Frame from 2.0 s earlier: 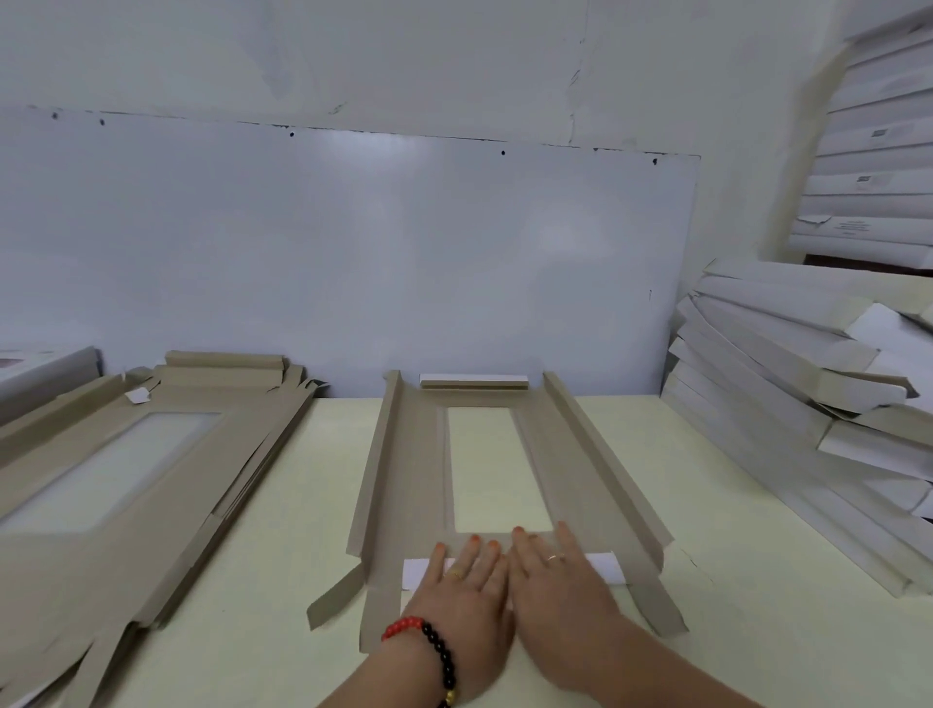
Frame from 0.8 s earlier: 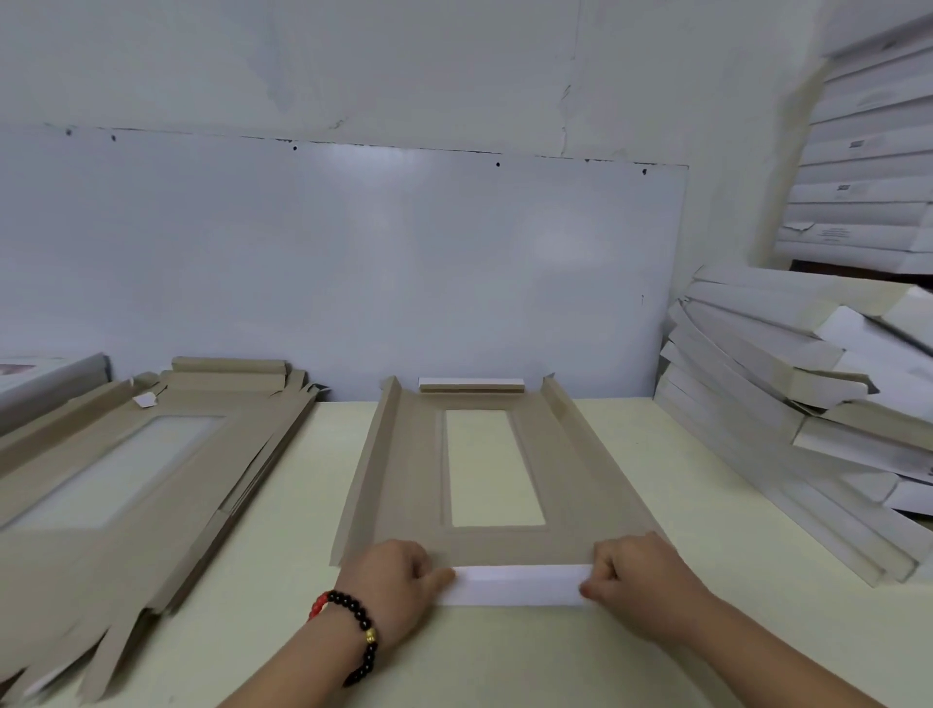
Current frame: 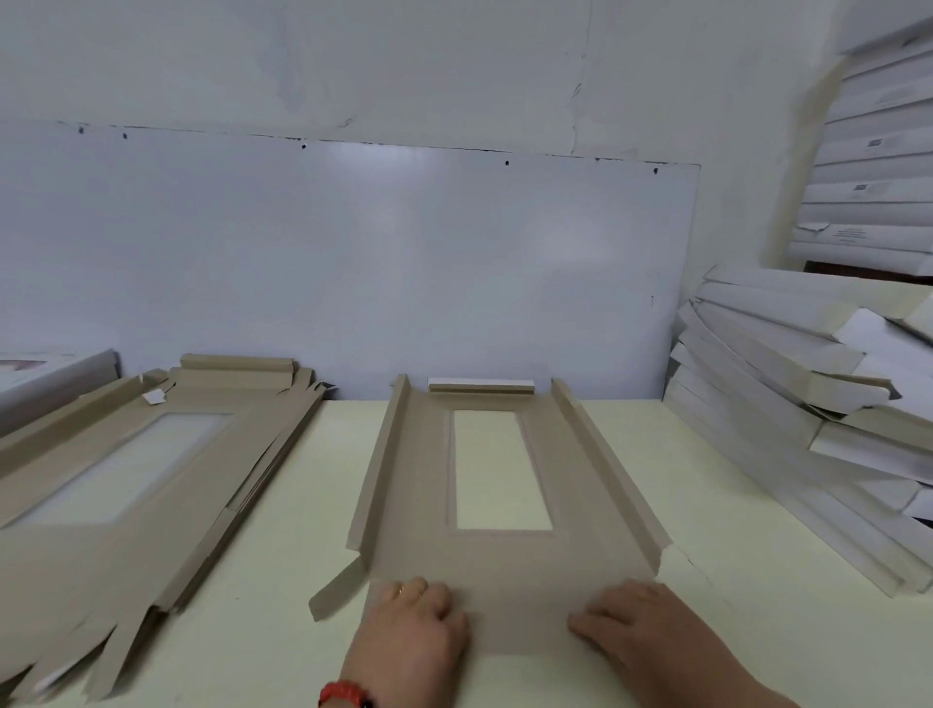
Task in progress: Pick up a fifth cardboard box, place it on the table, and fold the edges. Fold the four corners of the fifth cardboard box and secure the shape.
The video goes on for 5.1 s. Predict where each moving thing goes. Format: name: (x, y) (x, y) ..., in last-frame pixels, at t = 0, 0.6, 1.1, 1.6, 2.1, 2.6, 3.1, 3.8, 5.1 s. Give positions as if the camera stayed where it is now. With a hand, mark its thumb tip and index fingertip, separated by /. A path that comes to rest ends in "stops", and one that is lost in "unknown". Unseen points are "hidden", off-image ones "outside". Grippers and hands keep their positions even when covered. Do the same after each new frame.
left hand: (454, 672)/(447, 659) (381, 497)/(342, 477) (429, 538)/(403, 526) (408, 513)/(417, 508) (430, 509)/(431, 520) (395, 590)/(416, 605) (403, 657)/(429, 642) (437, 614)/(419, 618) (395, 598)/(443, 526)
right hand: (585, 649)/(572, 645) (662, 498)/(656, 493) (609, 521)/(607, 499) (611, 520)/(604, 495) (586, 528)/(589, 519) (667, 614)/(628, 614) (669, 652)/(641, 658) (648, 637)/(622, 621) (608, 579)/(568, 564)

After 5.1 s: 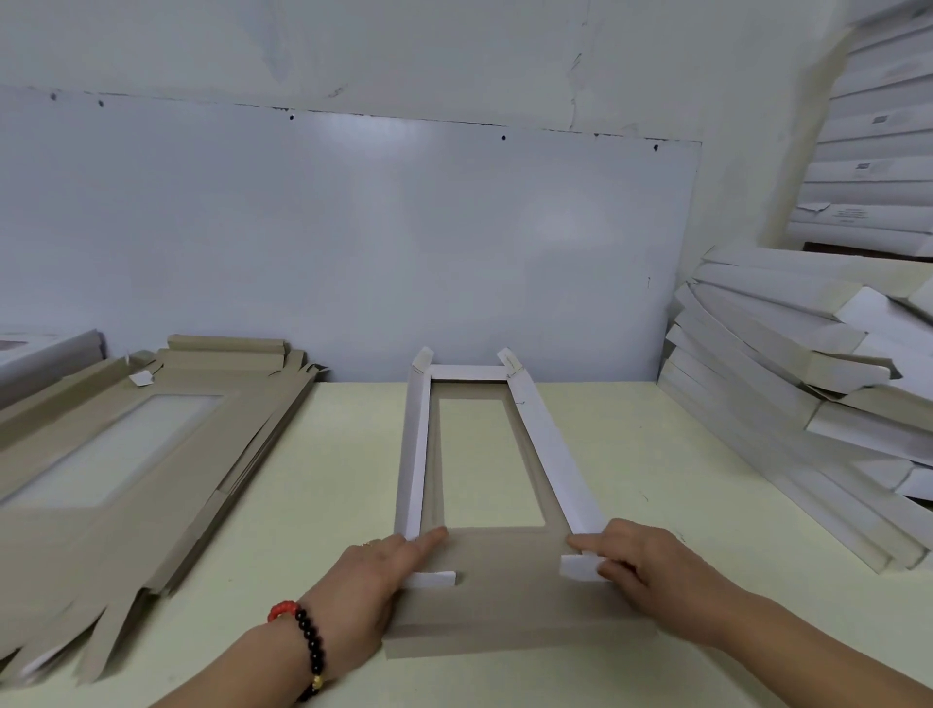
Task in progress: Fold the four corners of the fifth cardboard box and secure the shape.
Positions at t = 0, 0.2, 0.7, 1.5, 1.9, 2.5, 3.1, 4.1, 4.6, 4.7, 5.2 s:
left hand: (390, 579)/(438, 507) (396, 563)/(406, 574) (406, 560)/(434, 563) (414, 564)/(432, 526) (406, 541)/(410, 502) (410, 539)/(400, 518) (428, 550)/(412, 580) (444, 563)/(458, 555) (429, 560)/(433, 556) (430, 571)/(430, 558) (447, 591)/(420, 557)
right hand: (602, 558)/(564, 544) (607, 565)/(606, 583) (649, 587)/(590, 546) (618, 580)/(583, 548) (612, 545)/(597, 520) (610, 544)/(611, 533) (591, 555)/(579, 544) (548, 613)/(561, 599) (568, 579)/(593, 579) (575, 577)/(585, 569) (573, 580)/(580, 550)

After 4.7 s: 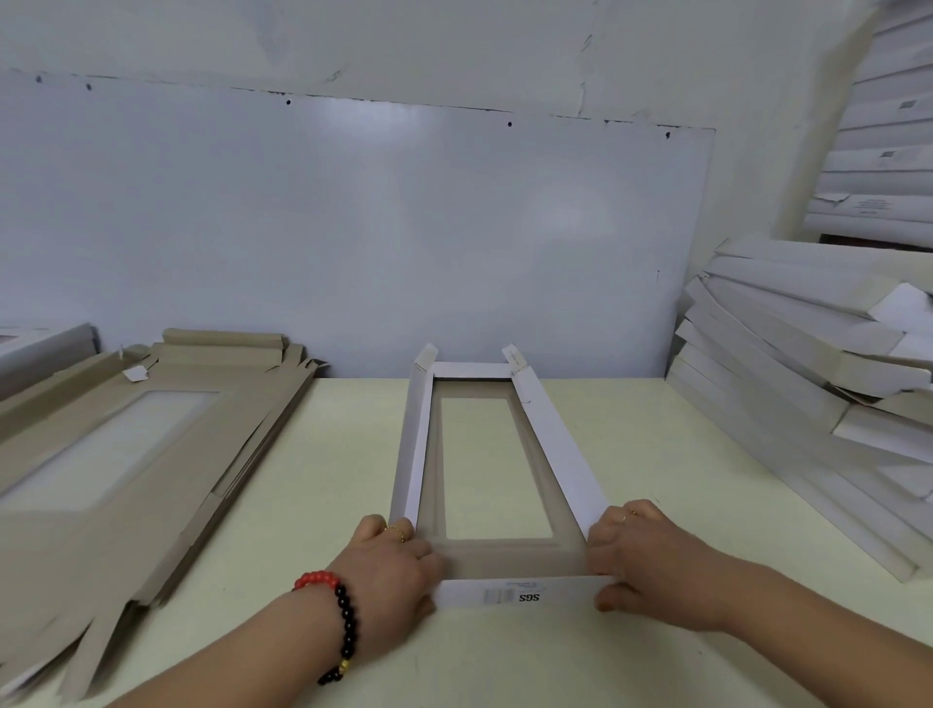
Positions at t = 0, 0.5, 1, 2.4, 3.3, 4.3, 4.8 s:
left hand: (435, 581)/(434, 566) (452, 603)/(424, 566) (454, 592)/(433, 571) (468, 616)/(465, 591) (435, 529)/(462, 511) (438, 526)/(457, 542) (441, 517)/(454, 534)
right hand: (587, 588)/(597, 579) (585, 591)/(591, 558) (576, 586)/(596, 576) (513, 594)/(520, 588) (604, 644)/(623, 614) (588, 566)/(554, 523) (623, 557)/(619, 566)

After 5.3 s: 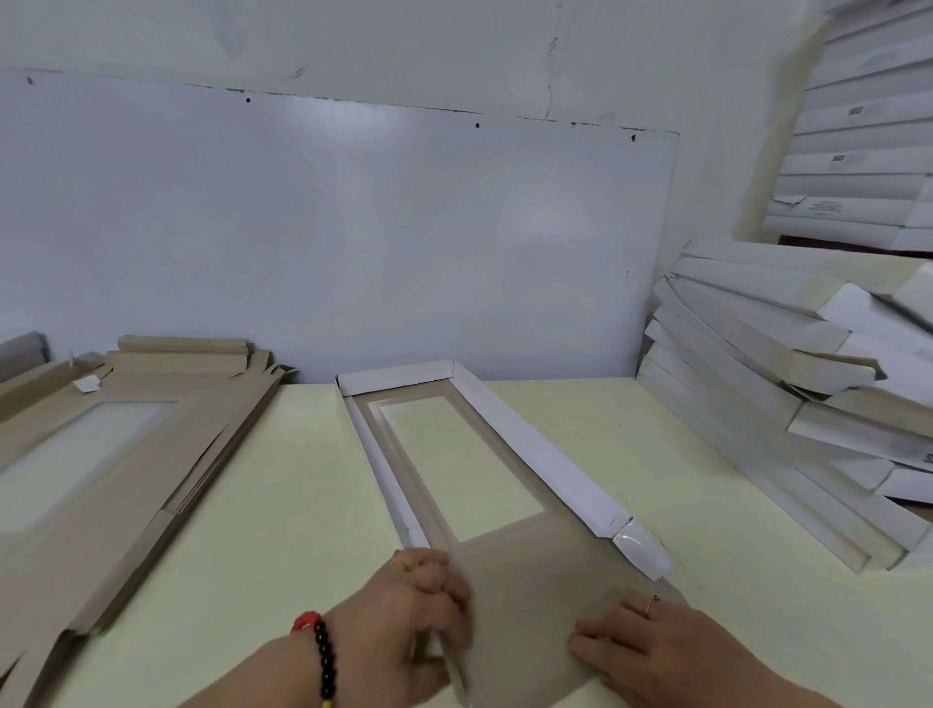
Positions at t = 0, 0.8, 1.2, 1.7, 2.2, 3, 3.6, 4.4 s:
white and brown cardboard box with window: (462, 473) (461, 472) (482, 471) stops
left hand: (444, 663)/(465, 646) (451, 612)/(430, 630) (418, 578)/(421, 575) (425, 578)/(442, 578) (420, 583)/(444, 586) (409, 637)/(458, 526) (435, 564)/(430, 572) (416, 552)/(430, 544)
right hand: (602, 631)/(586, 664) (610, 544)/(584, 544) (577, 556)/(566, 547) (631, 591)/(588, 561) (606, 545)/(604, 556) (656, 592)/(580, 560) (622, 550)/(628, 557) (597, 518)/(607, 497)

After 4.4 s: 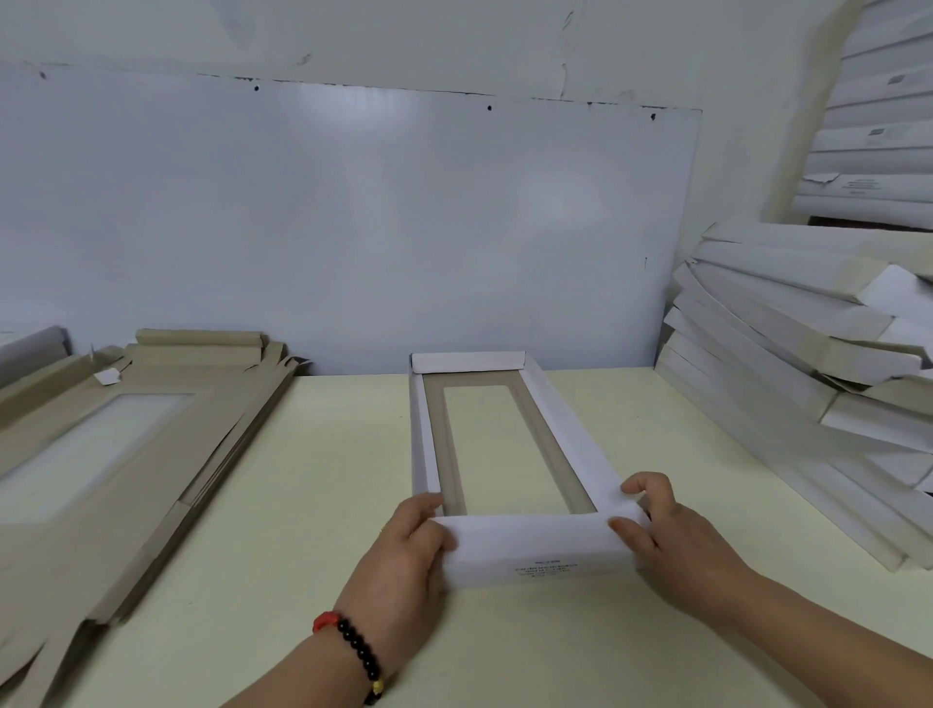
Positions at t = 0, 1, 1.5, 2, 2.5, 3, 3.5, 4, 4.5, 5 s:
left hand: (430, 546)/(444, 538) (471, 569)/(496, 543) (435, 567)/(420, 573) (428, 582)/(434, 526) (471, 567)/(474, 544) (467, 580)/(458, 542) (482, 634)/(450, 571) (476, 628)/(445, 565) (470, 588)/(469, 546) (427, 544)/(440, 491)
right hand: (615, 512)/(626, 492) (535, 573)/(529, 582) (602, 538)/(594, 539) (602, 557)/(585, 540) (579, 542)/(571, 543) (564, 579)/(564, 541) (557, 598)/(560, 539) (568, 607)/(593, 570) (566, 601)/(592, 563) (559, 559)/(567, 516)

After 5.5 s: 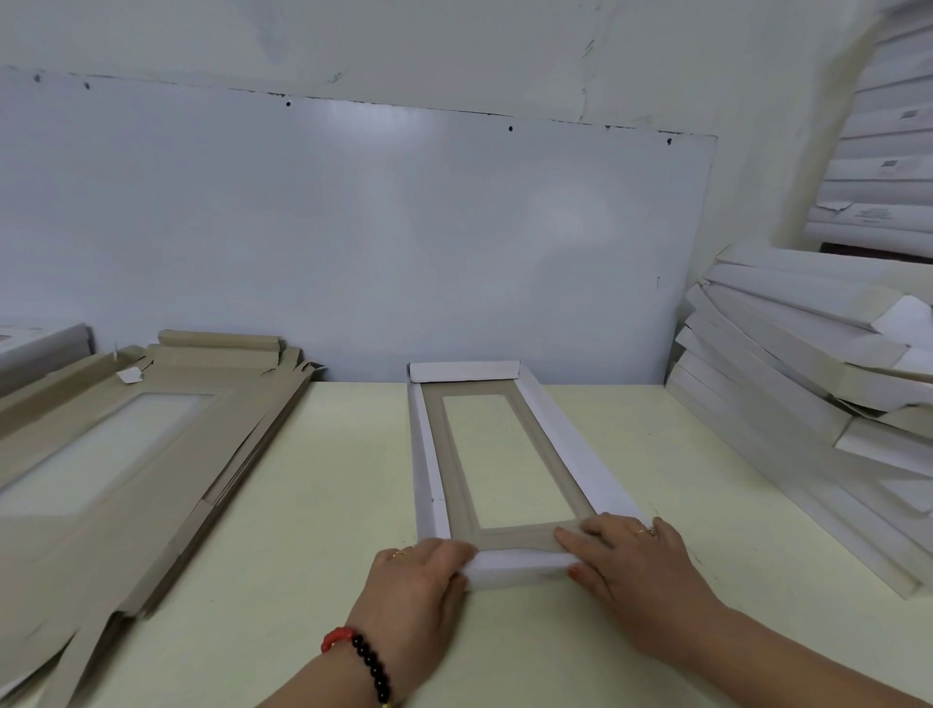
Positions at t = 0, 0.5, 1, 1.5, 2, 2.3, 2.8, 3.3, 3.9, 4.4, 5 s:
left hand: (463, 571)/(481, 544) (439, 553)/(450, 555) (446, 557)/(446, 557) (445, 554)/(443, 560) (420, 563)/(444, 555) (421, 562)/(425, 563) (418, 547)/(416, 559) (440, 570)/(425, 558) (421, 525)/(418, 500) (416, 526)/(434, 518) (427, 564)/(461, 551)
right hand: (570, 555)/(553, 518) (598, 583)/(593, 555) (601, 559)/(590, 555) (612, 555)/(618, 568) (635, 559)/(625, 571) (622, 568)/(601, 544) (617, 551)/(627, 566) (608, 535)/(643, 577) (595, 524)/(603, 510) (526, 566)/(491, 550) (534, 564)/(528, 559)

